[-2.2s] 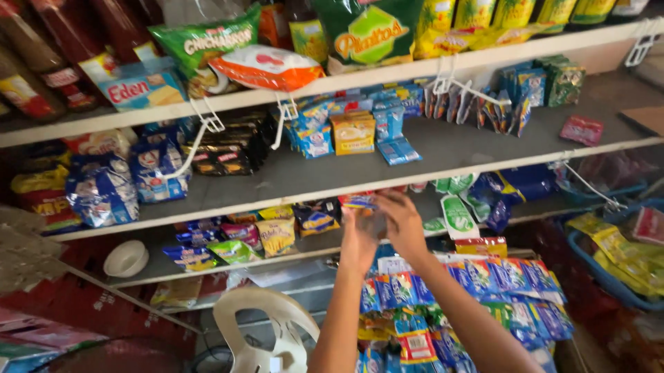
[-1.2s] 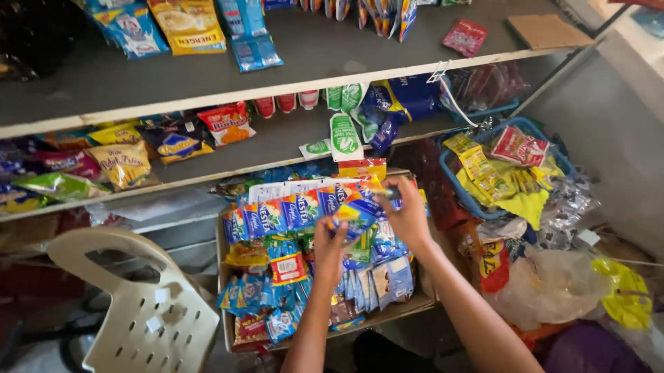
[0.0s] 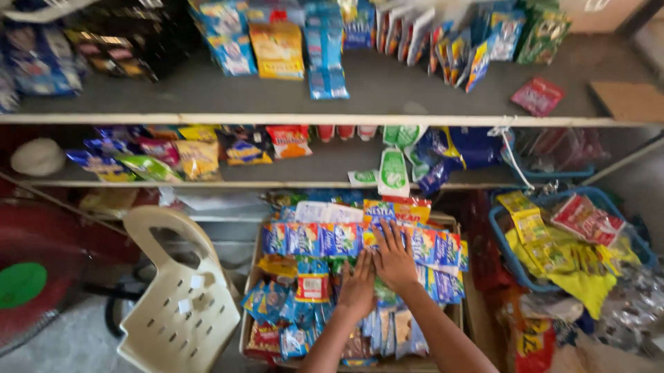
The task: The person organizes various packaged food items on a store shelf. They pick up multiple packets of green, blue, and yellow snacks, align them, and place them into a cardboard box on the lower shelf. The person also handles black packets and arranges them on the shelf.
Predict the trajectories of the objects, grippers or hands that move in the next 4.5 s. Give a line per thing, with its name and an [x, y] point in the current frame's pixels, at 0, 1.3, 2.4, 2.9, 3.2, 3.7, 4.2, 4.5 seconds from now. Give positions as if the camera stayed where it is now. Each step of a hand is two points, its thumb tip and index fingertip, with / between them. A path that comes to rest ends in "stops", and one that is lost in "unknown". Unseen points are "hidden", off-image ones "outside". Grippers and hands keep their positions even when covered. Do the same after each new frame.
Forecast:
long light-blue sachet strip: [326, 60] [326, 60] [324, 151] [331, 150] [326, 139] [328, 168] [317, 161] [317, 146]
left hand: [373, 296]/[372, 257] [328, 160]/[319, 119] [317, 226]/[323, 209] [300, 236]/[314, 226] [291, 212]/[331, 214] [323, 244]/[303, 221] [285, 233]/[312, 224] [306, 207]/[323, 210]
right hand: [374, 249]/[375, 223] [334, 121]/[337, 109] [349, 185]/[349, 180] [335, 183]/[334, 176] [332, 229]/[335, 220] [359, 194]/[351, 195] [325, 209]/[325, 205] [328, 244]/[328, 233]

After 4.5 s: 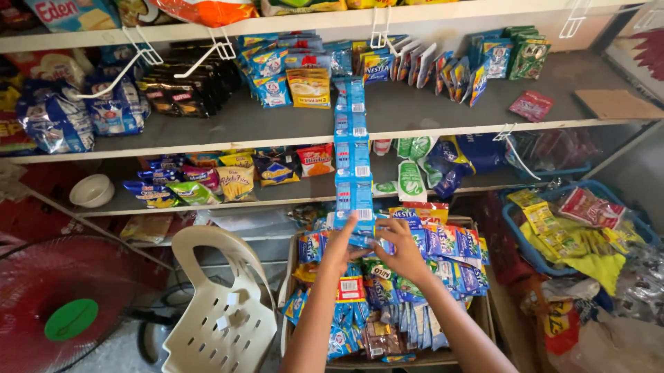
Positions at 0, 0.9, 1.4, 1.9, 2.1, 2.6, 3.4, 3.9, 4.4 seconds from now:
long light-blue sachet strip: [353, 164] [361, 172] [359, 166] [360, 162] [358, 160] [355, 170] [357, 196] [363, 211] [388, 230]
left hand: [350, 215]/[361, 218] [329, 234]/[352, 233] [357, 212]/[367, 214] [362, 226]/[350, 213] [362, 225]/[351, 212] [364, 223]/[356, 207] [351, 247]/[341, 221] [352, 243]/[348, 232] [370, 258]/[367, 247]
right hand: [374, 244]/[374, 234] [374, 197]/[370, 196] [379, 231]/[378, 228] [379, 172]/[379, 177] [369, 157]/[364, 156] [367, 178]/[367, 177] [393, 157]/[391, 174] [376, 185]/[374, 172] [407, 205]/[417, 193]

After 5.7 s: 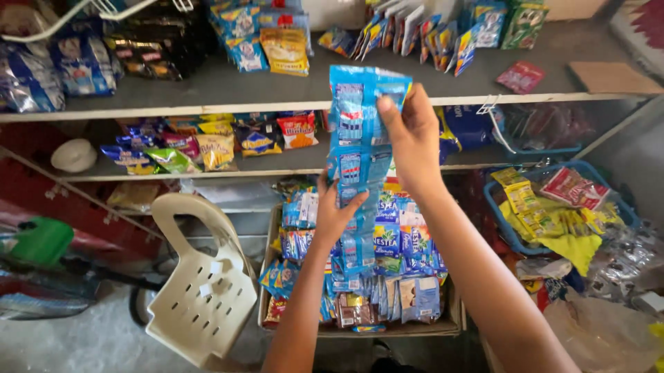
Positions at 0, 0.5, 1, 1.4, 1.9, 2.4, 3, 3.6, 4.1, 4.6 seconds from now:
long light-blue sachet strip: [359, 176] [368, 158] [353, 174] [349, 166] [351, 174] [363, 185] [310, 168] stops
yellow Energen sachet bundle: [285, 51] [285, 51] [285, 51] [285, 51] [285, 51] [285, 51] [285, 51] [285, 51] [265, 51] [333, 64]
left hand: [366, 195]/[355, 177] [367, 231]/[356, 214] [362, 244]/[353, 214] [365, 239]/[350, 209] [365, 230]/[349, 198] [366, 244]/[357, 197] [338, 234]/[345, 209] [268, 103]/[266, 87] [266, 96]/[259, 92] [277, 88]/[258, 64]
right hand: [383, 102]/[385, 96] [402, 68]/[404, 81] [358, 207]/[360, 186] [353, 201]/[355, 180] [362, 199]/[365, 172] [378, 237]/[379, 193] [383, 210]/[380, 193] [322, 109]/[315, 94] [276, 65]/[275, 36] [352, 56]/[357, 36]

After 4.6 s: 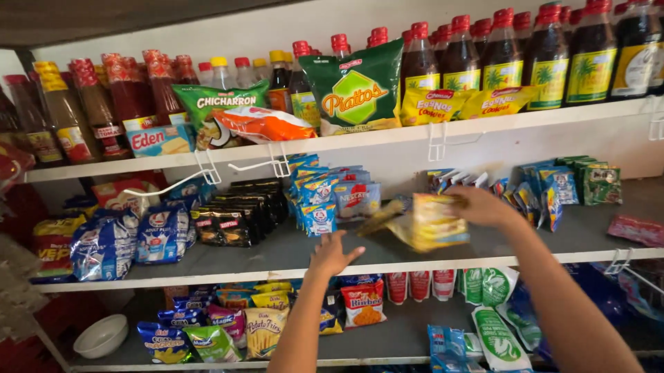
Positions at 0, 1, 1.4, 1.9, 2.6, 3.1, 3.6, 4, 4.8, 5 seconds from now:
yellow Energen sachet bundle: [431, 222] [489, 235] stops
blue Bear Brand milk sachet strip: [319, 212] [315, 218] [337, 232] [338, 233] [372, 241] [376, 250] [387, 273] [389, 295] [351, 349] [348, 351]
pale blue and red Nescafe sachet strip: [358, 200] [358, 200] [358, 200] [358, 200] [391, 220] [396, 223] stops
left hand: [364, 251]/[342, 230] [341, 246]/[289, 219] [349, 253]/[316, 216] [340, 254]/[316, 221] [369, 262]/[344, 227] [381, 277]/[347, 260] [393, 315]/[370, 300] [375, 298]/[369, 294] outside outside
right hand: [446, 214]/[446, 198] [320, 224]/[314, 187] [349, 243]/[330, 211] [363, 254]/[346, 228] [416, 252]/[395, 231] [399, 292]/[398, 224] [409, 282]/[412, 249] outside/[455, 336] outside/[392, 331] outside/[386, 370]

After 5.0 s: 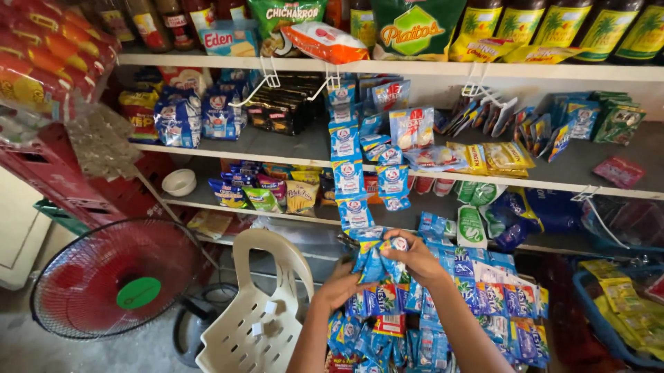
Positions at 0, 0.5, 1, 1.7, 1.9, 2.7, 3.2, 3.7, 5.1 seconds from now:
blue Bear Brand milk sachet strip: [359, 223] [357, 226] [359, 225] [360, 243] [371, 240] [392, 287] [481, 278] [542, 277] [543, 251]
left hand: [366, 269]/[372, 255] [356, 235]/[350, 219] [347, 259]/[355, 250] [353, 233]/[342, 213] [357, 259]/[364, 249] [379, 259]/[377, 243] [449, 266]/[456, 247] [508, 226]/[528, 217] [527, 255]/[512, 237]
right hand: [383, 252]/[381, 237] [368, 282]/[378, 245] [361, 257]/[382, 218] [363, 285]/[380, 240] [367, 269]/[409, 220] [391, 317]/[400, 271] [472, 307]/[492, 262] [528, 293]/[561, 240] [543, 220]/[570, 186]

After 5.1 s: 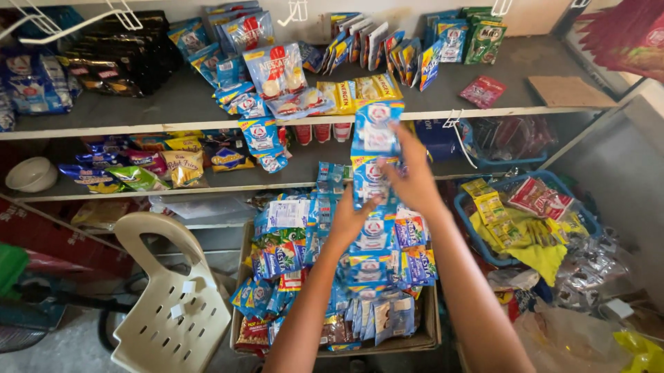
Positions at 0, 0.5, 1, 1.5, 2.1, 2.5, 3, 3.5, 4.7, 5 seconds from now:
blue Bear Brand milk sachet strip: [373, 197] [356, 228] [356, 223] [322, 226] stops
blue Bear Brand milk sachet strip: [255, 119] [255, 119] [255, 119] [255, 119] [246, 142] [216, 187] [216, 209] [194, 211] [191, 207] [181, 253]
left hand: [379, 198]/[370, 181] [352, 258]/[343, 222] [350, 255]/[343, 223] [290, 234]/[283, 214] [218, 194]/[216, 182] [224, 222]/[224, 205] [225, 265]/[220, 251] [181, 196]/[202, 192] [167, 222]/[180, 216] [174, 230]/[188, 227]
right hand: [380, 163]/[395, 124] [351, 264]/[350, 230] [353, 261]/[350, 227] [325, 218]/[324, 206] [250, 164]/[255, 164] [224, 210]/[229, 204] [218, 170]/[222, 169] [198, 228]/[204, 213] [236, 121]/[232, 116] [236, 104]/[237, 92]

